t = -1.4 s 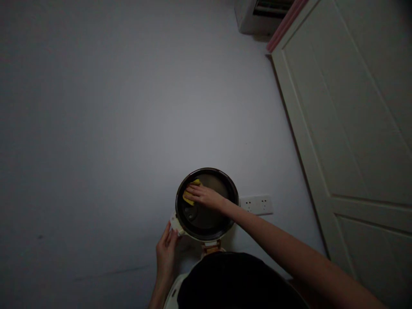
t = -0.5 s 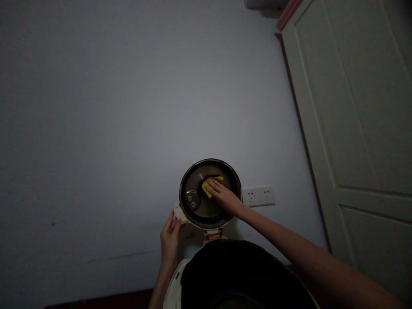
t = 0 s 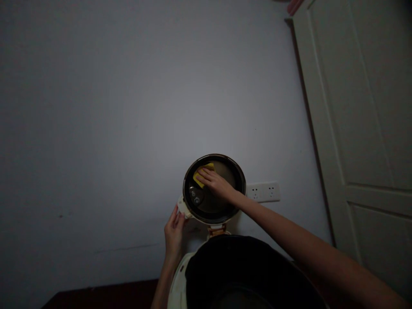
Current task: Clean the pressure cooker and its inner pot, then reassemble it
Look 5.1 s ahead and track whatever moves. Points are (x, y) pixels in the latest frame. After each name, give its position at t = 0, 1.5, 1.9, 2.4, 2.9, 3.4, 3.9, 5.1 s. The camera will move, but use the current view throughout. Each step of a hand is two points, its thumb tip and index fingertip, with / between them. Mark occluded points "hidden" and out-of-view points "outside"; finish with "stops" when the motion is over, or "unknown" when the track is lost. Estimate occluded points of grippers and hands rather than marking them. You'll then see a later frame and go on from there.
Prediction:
yellow and black cleaning cloth: (202, 175) (214, 201) (206, 200) (195, 185) (209, 206) (200, 197) (208, 206) (211, 207)
right hand: (207, 184)/(197, 178) (214, 207)/(209, 200) (208, 209)/(200, 203) (198, 197)/(189, 188) (212, 214)/(203, 210) (203, 205)/(193, 200) (211, 214)/(201, 210) (218, 213)/(206, 209)

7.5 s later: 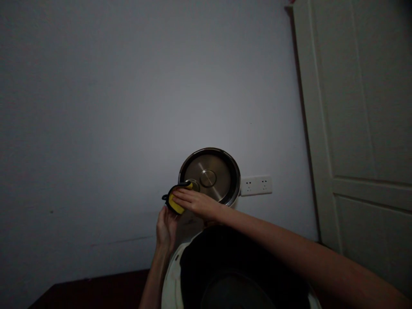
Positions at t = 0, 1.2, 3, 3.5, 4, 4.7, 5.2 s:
yellow and black cleaning cloth: (178, 198) (203, 203) (237, 189) (223, 208) (224, 209) (225, 209) (232, 206)
left hand: (166, 205)/(174, 198) (165, 204)/(174, 196) (177, 204)/(174, 197) stops
right hand: (184, 207)/(173, 200) (205, 214)/(195, 210) (238, 194)/(238, 198) (231, 216)/(224, 217) (232, 216)/(223, 219) (229, 221)/(219, 218) (239, 213)/(228, 213)

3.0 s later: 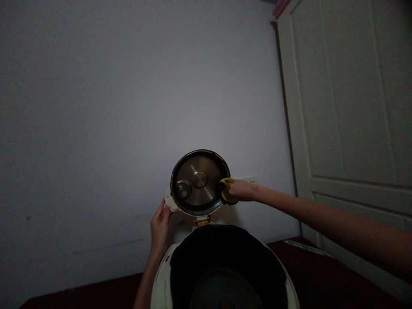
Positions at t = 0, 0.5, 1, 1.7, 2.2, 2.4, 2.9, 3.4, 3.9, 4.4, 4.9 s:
yellow and black cleaning cloth: (227, 190) (214, 208) (215, 209) (216, 209) (222, 206) (217, 209) (225, 203) (218, 205) (228, 172) (226, 197) (225, 165)
right hand: (228, 194)/(228, 198) (221, 216)/(215, 217) (222, 215)/(213, 218) (219, 220)/(210, 218) (228, 212)/(218, 213) (224, 216)/(213, 217) (231, 207)/(224, 211) (224, 213)/(214, 212) (231, 179)/(223, 178) (231, 202)/(220, 199) (225, 170)/(222, 172)

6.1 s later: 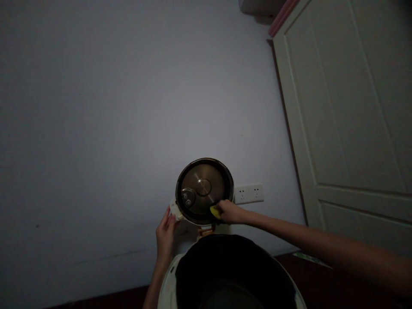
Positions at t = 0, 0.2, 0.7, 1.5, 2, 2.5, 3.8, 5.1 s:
yellow and black cleaning cloth: (216, 213) (219, 182) (213, 161) (182, 211) (224, 211) (187, 217) (229, 198) (217, 219)
right hand: (220, 214)/(217, 216) (219, 184)/(215, 183) (211, 162)/(213, 160) (190, 217)/(178, 204) (231, 218)/(221, 217) (192, 222)/(180, 213) (233, 203)/(231, 205) (224, 228)/(217, 227)

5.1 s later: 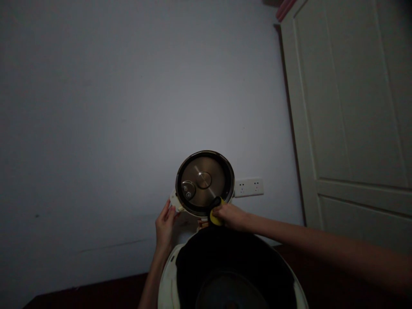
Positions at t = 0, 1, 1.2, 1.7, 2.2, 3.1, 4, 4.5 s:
yellow and black cleaning cloth: (218, 211) (228, 202) (236, 177) (234, 168) (215, 202) (179, 176) (204, 156) (198, 158)
right hand: (224, 220)/(217, 219) (232, 206)/(230, 210) (234, 183)/(233, 187) (232, 179)/(230, 180) (215, 204)/(215, 205) (183, 182)/(179, 166) (204, 166)/(197, 155) (198, 168)/(191, 160)

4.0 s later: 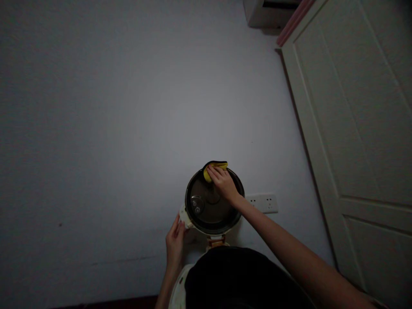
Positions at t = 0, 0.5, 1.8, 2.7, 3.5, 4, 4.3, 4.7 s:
yellow and black cleaning cloth: (214, 170) (208, 172) (214, 167) (194, 198) (224, 191) (230, 173) stops
right hand: (214, 179)/(207, 169) (208, 182)/(201, 174) (217, 176)/(208, 171) (195, 209)/(188, 206) (224, 202)/(214, 195) (231, 181)/(223, 169) stops

